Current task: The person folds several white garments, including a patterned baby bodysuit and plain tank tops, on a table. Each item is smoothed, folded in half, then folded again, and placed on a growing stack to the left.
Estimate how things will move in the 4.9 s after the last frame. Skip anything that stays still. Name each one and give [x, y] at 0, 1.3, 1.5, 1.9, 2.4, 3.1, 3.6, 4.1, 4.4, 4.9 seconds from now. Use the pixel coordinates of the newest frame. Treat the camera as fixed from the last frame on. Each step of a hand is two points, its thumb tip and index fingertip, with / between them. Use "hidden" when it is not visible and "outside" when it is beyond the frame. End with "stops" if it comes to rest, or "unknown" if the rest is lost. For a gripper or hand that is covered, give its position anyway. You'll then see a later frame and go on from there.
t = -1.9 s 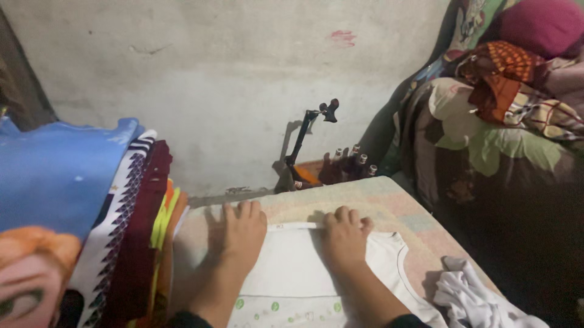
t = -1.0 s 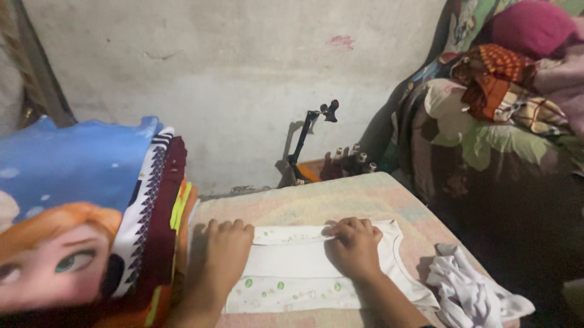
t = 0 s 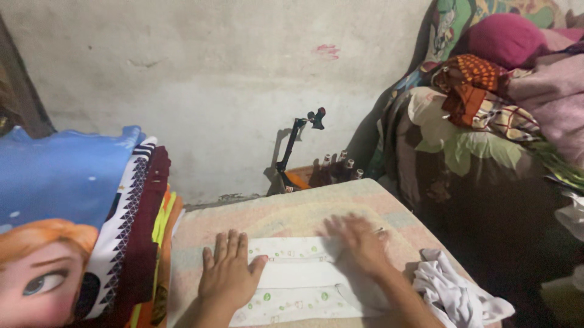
white tank top with green print: [306, 276] [312, 278] [309, 278] [307, 276] [307, 276] [311, 278] [301, 277] [343, 266] [360, 268] [342, 257]
left hand: [263, 258]/[240, 233] [242, 294]/[243, 282] [226, 299]/[226, 287] [224, 287]/[220, 283] [243, 287]/[231, 264] [236, 258]/[218, 252] [226, 232]/[216, 227] [334, 223]/[327, 218] [351, 272]/[336, 243] [372, 307]/[363, 259]
right hand: [352, 221]/[342, 217] [404, 292]/[395, 282] [409, 314]/[406, 298] [409, 288]/[404, 283] [381, 271]/[373, 266] [248, 282]/[260, 253] [243, 273]/[248, 245] [390, 244]/[349, 230] [428, 240]/[397, 231] [382, 271]/[394, 256]

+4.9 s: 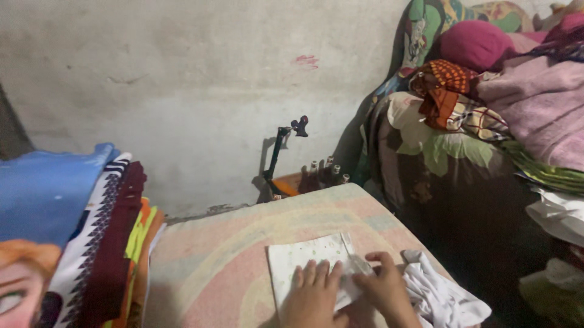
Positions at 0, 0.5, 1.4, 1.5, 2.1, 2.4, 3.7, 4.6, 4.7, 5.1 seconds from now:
white tank top with green print: [315, 264] [314, 259] [274, 281] [274, 280] [269, 299] [268, 299] [209, 238] outside outside outside
left hand: [343, 313]/[334, 264] [307, 240]/[328, 253] [236, 284]/[223, 288] [235, 275]/[223, 280] [234, 297]/[229, 287] [251, 288]/[234, 262] [149, 231]/[158, 199] outside outside [10, 203]/[6, 192]
right hand: [355, 275]/[367, 259] [339, 275]/[339, 252] [304, 292]/[318, 283] [303, 292]/[319, 280] [297, 300]/[308, 283] [282, 293]/[296, 267] [241, 233]/[240, 195] [15, 235]/[41, 172] [17, 239]/[49, 168] [140, 238]/[171, 180]

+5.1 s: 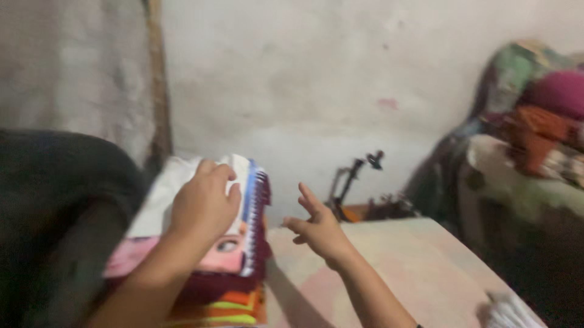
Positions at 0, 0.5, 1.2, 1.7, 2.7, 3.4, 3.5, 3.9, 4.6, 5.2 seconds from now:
plain white tank top: [511, 313] outside [419, 265] [402, 267] [400, 256] [423, 219] [432, 214] [447, 198] [487, 130] [417, 219]
left hand: [236, 186]/[232, 180] [360, 269]/[352, 265] [348, 230]/[345, 230] [353, 216]/[352, 227] [338, 232]/[340, 223] [312, 197]/[300, 195] [318, 184]/[305, 183] [313, 126]/[334, 120] [381, 76]/[390, 70] [344, 268]/[353, 261]
right hand: [287, 221]/[302, 185] outside/[500, 306] [443, 238]/[442, 228] [385, 251]/[376, 246] [448, 247]/[430, 205] [475, 204]/[474, 152] [479, 190]/[479, 139] [525, 142]/[508, 138] outside [404, 283]/[398, 272]

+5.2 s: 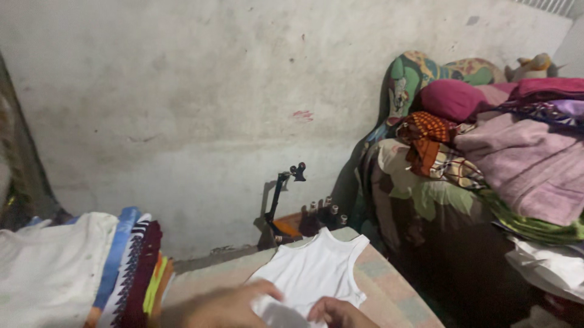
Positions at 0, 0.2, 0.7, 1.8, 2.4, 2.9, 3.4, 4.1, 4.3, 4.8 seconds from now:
plain white tank top: [310, 273] [301, 273] [272, 259] [286, 297] [281, 302] [281, 321] [283, 316] [293, 309] stops
left hand: [257, 323]/[269, 310] [295, 318]/[287, 305] [231, 235]/[231, 237] outside outside/[215, 325] outside outside/[214, 312] [252, 299]/[234, 278] stops
right hand: outside/[312, 318] [301, 321]/[302, 298] [349, 246]/[347, 242] [362, 327]/[354, 327] [342, 312]/[335, 319] outside [363, 281]/[365, 284] [346, 284]/[350, 262] [350, 279]/[350, 265] [378, 273]/[380, 266]

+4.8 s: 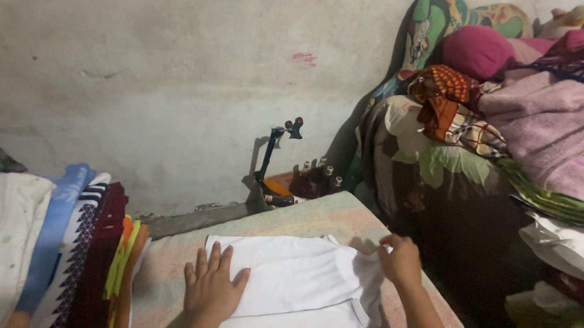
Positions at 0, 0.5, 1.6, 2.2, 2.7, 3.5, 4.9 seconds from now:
plain white tank top: [297, 281] [296, 281] [302, 280] [301, 281] [291, 275] [282, 270] [296, 288]
left hand: [247, 272]/[226, 247] [247, 271]/[226, 247] [248, 270]/[228, 245] [247, 272]/[227, 248] [229, 251]/[206, 231] [215, 246]/[216, 232] [246, 280]/[226, 253]
right hand: [388, 248]/[390, 241] [370, 283]/[374, 285] [436, 281]/[456, 271] [428, 266]/[439, 262] [339, 242]/[342, 237] [321, 230]/[322, 224] [404, 251]/[407, 250]

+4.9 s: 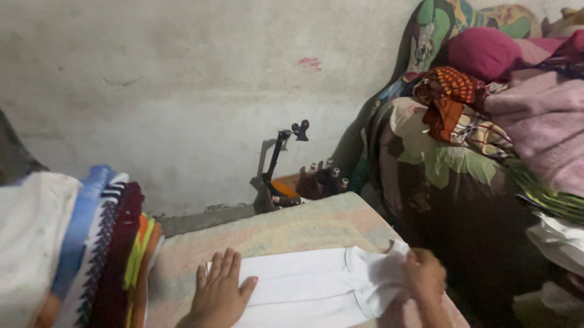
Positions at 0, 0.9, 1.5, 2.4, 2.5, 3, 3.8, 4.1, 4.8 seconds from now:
plain white tank top: [301, 287] [306, 288] [300, 288] [307, 295] [307, 294] [314, 290] [310, 297] stops
left hand: [253, 279]/[233, 253] [253, 279]/[233, 255] [358, 313]/[359, 289] outside outside outside outside/[211, 314] [217, 307]/[207, 306] [230, 304]/[218, 278]
right hand: [406, 251]/[409, 250] [374, 267]/[376, 246] [435, 301]/[434, 297] [450, 307]/[445, 298] [449, 319]/[439, 300] [388, 307]/[399, 282] [359, 299]/[358, 302] [352, 290]/[349, 293] [334, 295]/[343, 268]

